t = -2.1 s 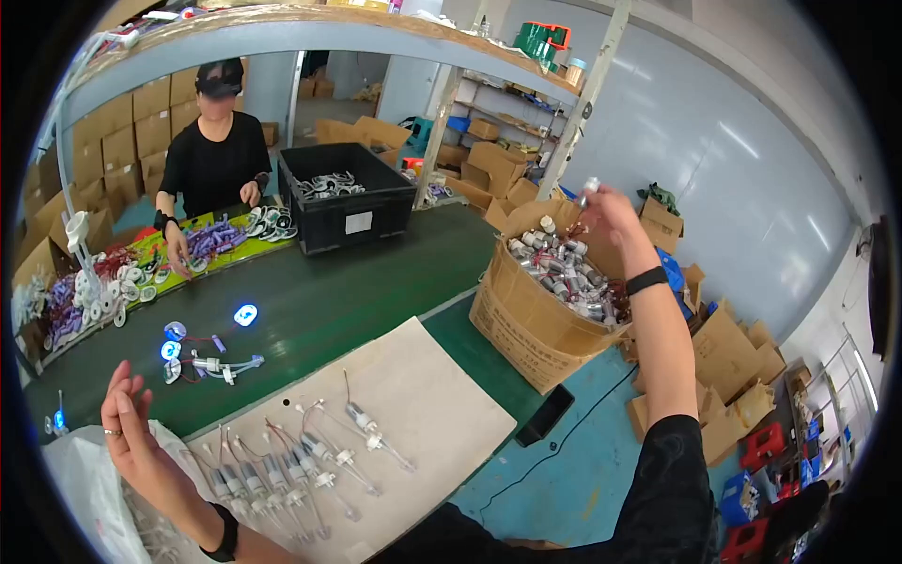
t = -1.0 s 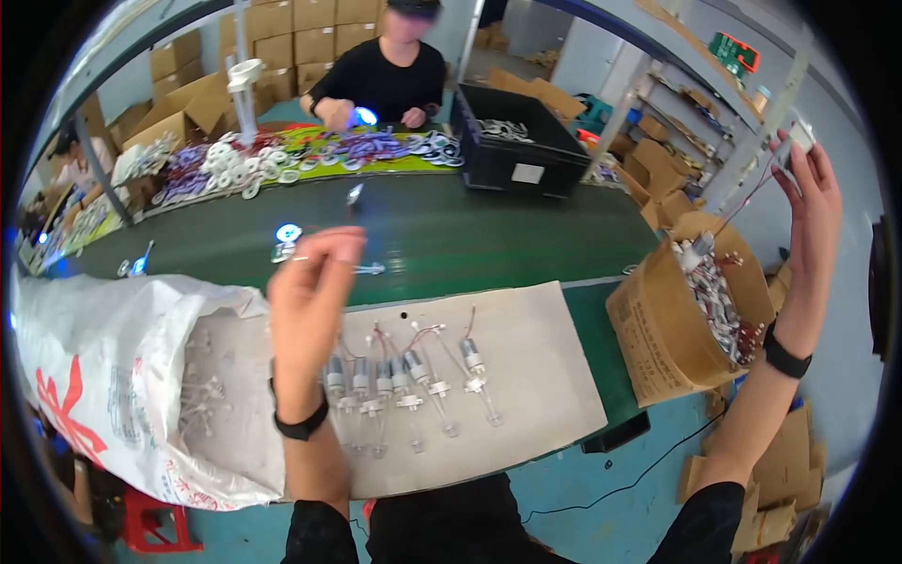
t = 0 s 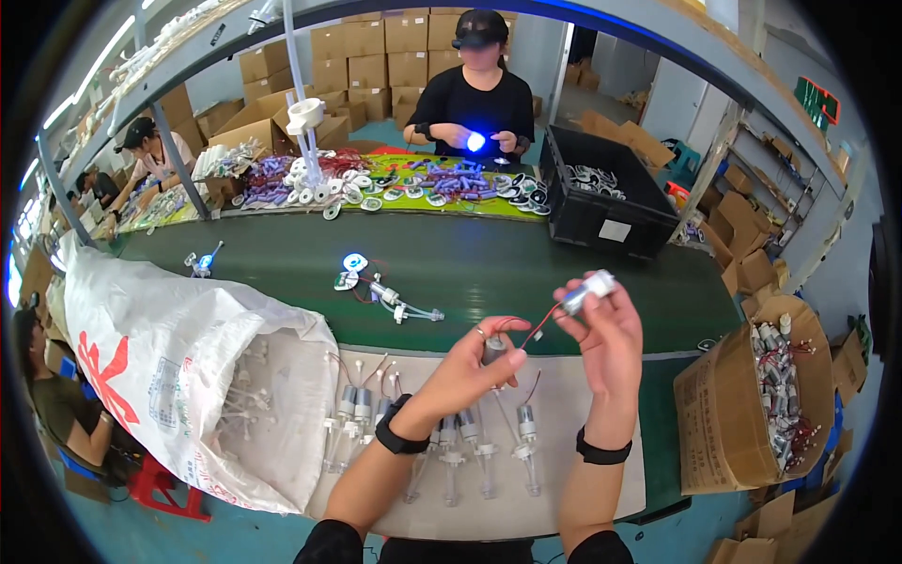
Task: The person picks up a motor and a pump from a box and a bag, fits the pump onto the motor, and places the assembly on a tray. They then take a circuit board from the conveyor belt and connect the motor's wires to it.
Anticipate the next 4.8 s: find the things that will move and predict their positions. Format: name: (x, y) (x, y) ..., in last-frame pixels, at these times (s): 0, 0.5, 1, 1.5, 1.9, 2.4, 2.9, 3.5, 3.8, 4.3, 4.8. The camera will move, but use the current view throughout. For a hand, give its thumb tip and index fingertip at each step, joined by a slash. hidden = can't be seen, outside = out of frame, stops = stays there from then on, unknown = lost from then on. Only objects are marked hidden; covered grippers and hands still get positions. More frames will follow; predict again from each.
silver motor with white cap and red wires: (588, 290) (587, 289) (583, 293) (608, 293) (648, 330) (635, 386) stops
silver motor with white cap and red wires: (493, 348) (484, 358) hidden hidden hidden (442, 345) (466, 335) (489, 329) (478, 323) (610, 294) (627, 287)
left hand: (525, 354)/(527, 331) (496, 327)/(509, 339) (501, 343)/(501, 337) (498, 339)/(491, 338) (483, 333)/(481, 342) (455, 307)/(467, 313) (454, 295)/(466, 297) (463, 306)/(469, 301) (450, 307)/(457, 298) (369, 377)/(368, 366) (263, 402)/(254, 390)
right hand: (592, 295)/(588, 276) (585, 294)/(595, 265) (581, 298)/(589, 263) (611, 300)/(616, 258) (643, 347)/(652, 314) (635, 399)/(641, 379) (483, 334)/(471, 320) (492, 359)/(499, 316) (488, 351)/(497, 308) (620, 292)/(614, 269) (623, 291)/(622, 265)

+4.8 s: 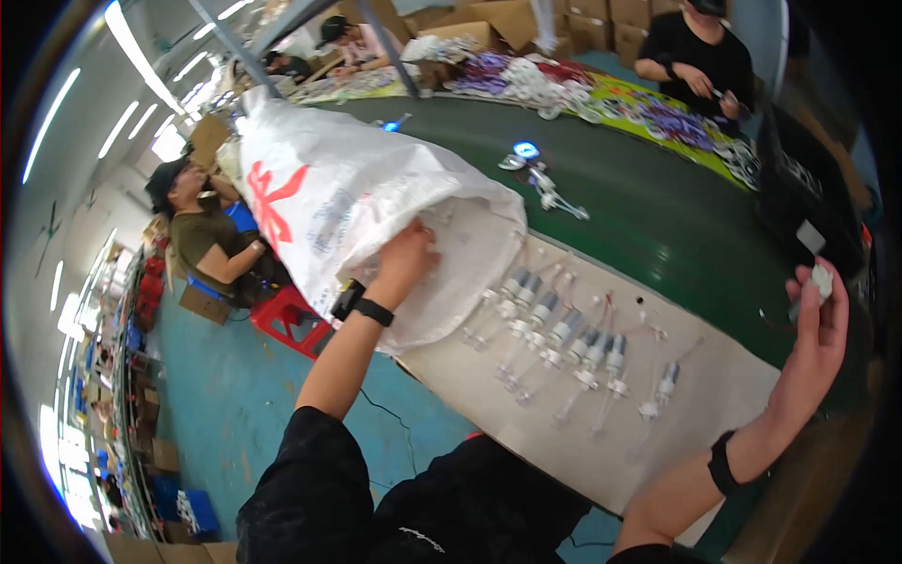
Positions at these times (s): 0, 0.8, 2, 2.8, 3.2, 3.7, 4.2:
silver motor with white cap and red wires: (816, 286) hidden (822, 289) (775, 254) (757, 256) (749, 257) (730, 258)
white pump head with clear tubes: hidden hidden (732, 256) (690, 228) (687, 232) (682, 234) (673, 243)
left hand: (435, 259)/(430, 245) (442, 274)/(449, 255) (701, 228)/(727, 216) (686, 210)/(694, 215) (692, 223)/(701, 229) (687, 223)/(696, 228) (683, 222)/(690, 229)

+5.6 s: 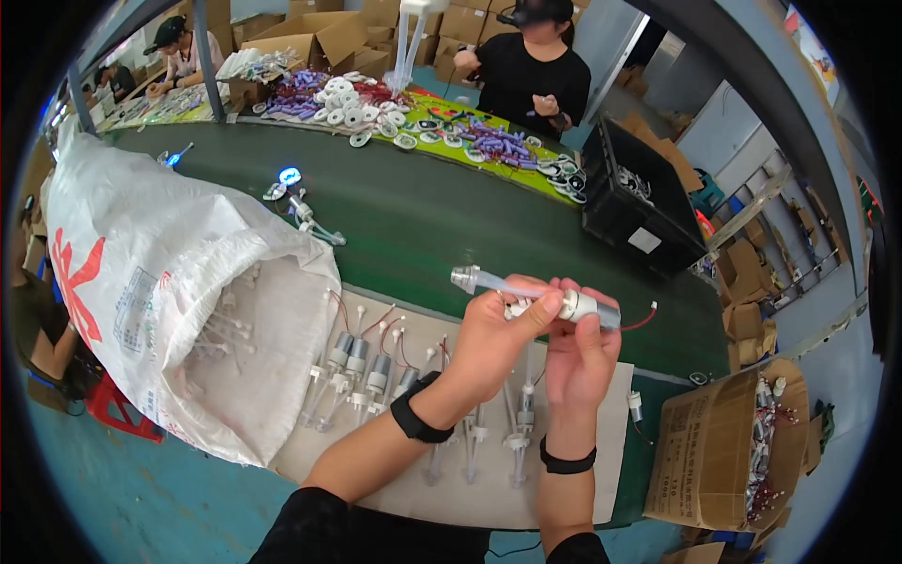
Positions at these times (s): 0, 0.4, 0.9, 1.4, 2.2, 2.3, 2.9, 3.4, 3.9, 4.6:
silver motor with white cap and red wires: (634, 406) (634, 406) (634, 406) (634, 406) (628, 392) (637, 373) (703, 313) (707, 334) (710, 336) (584, 307)
silver motor with white cap and red wires: (589, 310) (559, 334) (600, 406) (539, 441) stops
white pump head with clear tubes: (516, 305) (523, 297) (591, 382) (539, 420) (550, 418) stops
white pump head with clear tubes: hidden hidden hidden hidden hidden hidden hidden hidden (261, 301) (512, 307)
left hand: (549, 298)/(553, 295) (554, 293)/(557, 276) (579, 369)/(550, 303) (473, 256)/(457, 222) (451, 263)/(456, 241) (452, 262)/(458, 242) (220, 334)/(211, 317) (235, 298)/(224, 287) (267, 315)/(270, 296) (517, 274)/(529, 275)
right hand: (595, 319)/(585, 288) (556, 348)/(572, 303) (590, 412)/(582, 393) (530, 449)/(549, 428) (627, 404)/(635, 397) (632, 388)/(641, 376) (709, 358)/(721, 305) (726, 351)/(725, 318) (739, 347)/(733, 312) (589, 313)/(588, 290)

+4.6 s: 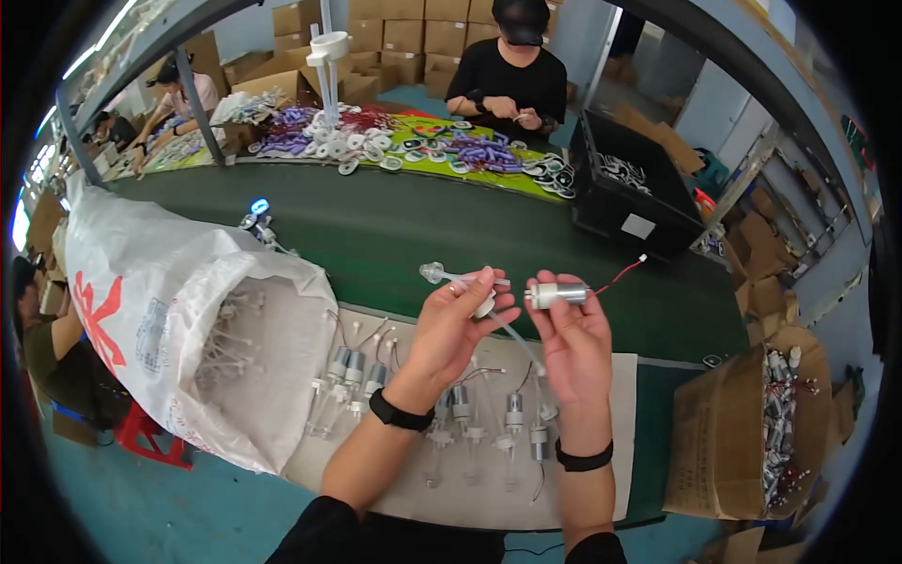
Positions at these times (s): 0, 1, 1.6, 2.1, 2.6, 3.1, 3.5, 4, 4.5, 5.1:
silver motor with white cap and red wires: (558, 295) (552, 294) (550, 295) (545, 301) (516, 311) (600, 359) (654, 416) (601, 313) (581, 306) (579, 298)
white pump head with clear tubes: (483, 303) (498, 311) (497, 313) (497, 317) (480, 297) (572, 334) (625, 383) (587, 286) (604, 294) (592, 290)
left hand: (482, 270)/(498, 271) (500, 280)/(516, 279) (505, 281)/(520, 283) (512, 287)/(520, 291) (518, 308)/(510, 285) (559, 362)/(549, 312) (518, 325)/(517, 295) (500, 328)/(491, 307) (460, 302)/(446, 285) (438, 285)/(421, 274)
right hand: (562, 300)/(560, 278) (554, 302)/(562, 277) (548, 306)/(559, 281) (539, 313)/(554, 287) (577, 322)/(577, 279) (597, 367)/(590, 347) (659, 418)/(642, 401) (613, 304)/(600, 288) (578, 302)/(580, 297) (572, 272)/(571, 269)

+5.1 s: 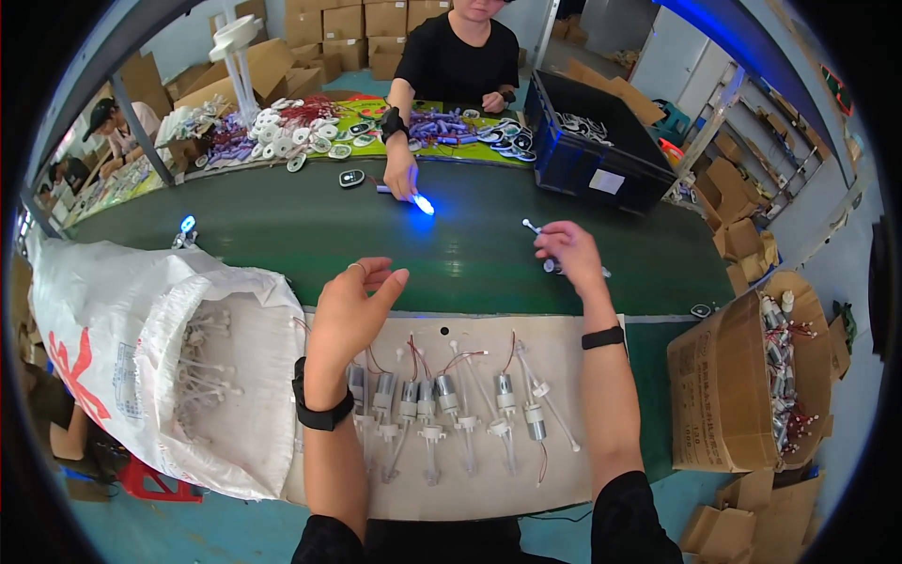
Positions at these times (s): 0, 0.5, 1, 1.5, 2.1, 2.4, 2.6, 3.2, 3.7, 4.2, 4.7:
silver motor with white cap and red wires: (554, 264) (574, 254) (575, 252) (582, 249) (561, 258) (520, 262) (527, 264) hidden hidden hidden hidden
white pump head with clear tubes: (567, 254) (571, 248) (572, 248) (576, 243) (558, 253) hidden hidden hidden (532, 266) (538, 279) (538, 280)
circuit board with wired blue light and battery: (351, 178) (351, 178) (351, 178) (333, 183) (380, 192) (414, 265) (413, 267) (420, 258) (446, 253) (453, 249) (457, 243)
left hand: (400, 274)/(381, 265) (401, 280)/(384, 273) (318, 208)/(308, 207) (326, 178)/(305, 181) (381, 198)/(382, 191) (409, 277)/(426, 263) (383, 271)/(397, 254) (424, 270)/(413, 241) (441, 252)/(440, 235) (446, 249)/(446, 230) (452, 243)/(451, 224)
right hand: (543, 238)/(541, 235) (572, 218)/(568, 214) (571, 218)/(566, 214) (580, 228)/(579, 225) (550, 232)/(549, 227) (510, 240)/(509, 235) (511, 242)/(509, 237) (487, 247)/(486, 244) (462, 255)/(462, 249) (466, 253)/(465, 245) (471, 248)/(468, 242)

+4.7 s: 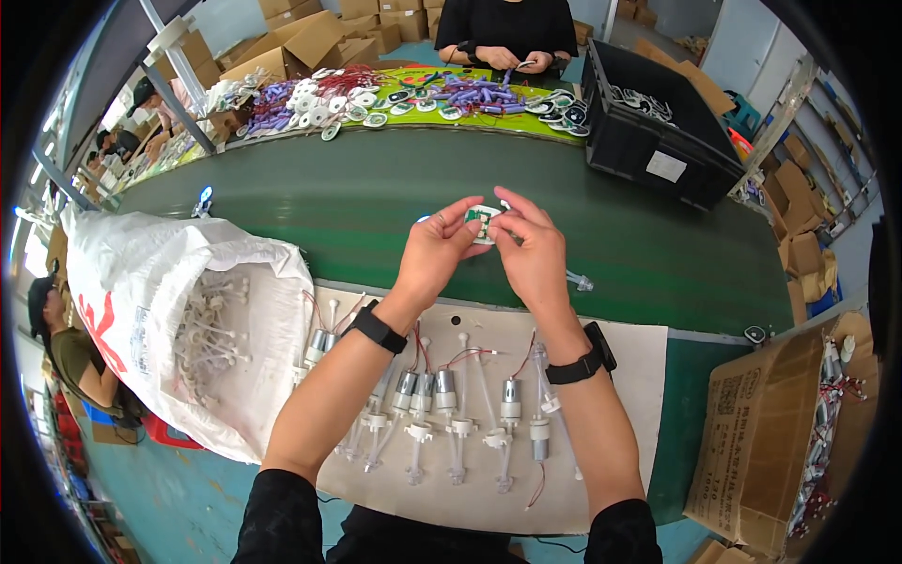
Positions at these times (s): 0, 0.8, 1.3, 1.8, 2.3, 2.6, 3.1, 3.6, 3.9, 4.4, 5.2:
silver motor with white cap and red wires: hidden hidden hidden hidden hidden hidden hidden (450, 224) (413, 209) (364, 242) (364, 242)
white pump head with clear tubes: (572, 276) (570, 275) (567, 275) hidden hidden hidden hidden (484, 238) (450, 222) (408, 254) (408, 254)
circuit board with wired blue light and battery: (483, 224) (478, 227) (476, 226) (479, 225) (474, 219) (468, 223) (467, 225) (415, 173) (377, 179) (317, 216) (317, 216)
left hand: (476, 224)/(480, 202) (474, 222)/(482, 205) (474, 222)/(482, 202) (479, 220)/(484, 198) (475, 213)/(483, 191) (470, 216)/(479, 194) (469, 220)/(476, 198) (406, 167)/(413, 153) (369, 169)/(369, 160) (358, 382)/(363, 349) (321, 422)/(301, 385)
right hand: (498, 231)/(495, 223) (497, 234)/(494, 226) (496, 231)/(493, 225) (499, 229)/(494, 220) (498, 223)/(495, 215) (492, 225)/(490, 219) (489, 228)/(488, 220) (554, 199)/(550, 181) (577, 203)/(571, 187) (651, 307)/(649, 281) (848, 378)/(853, 355)

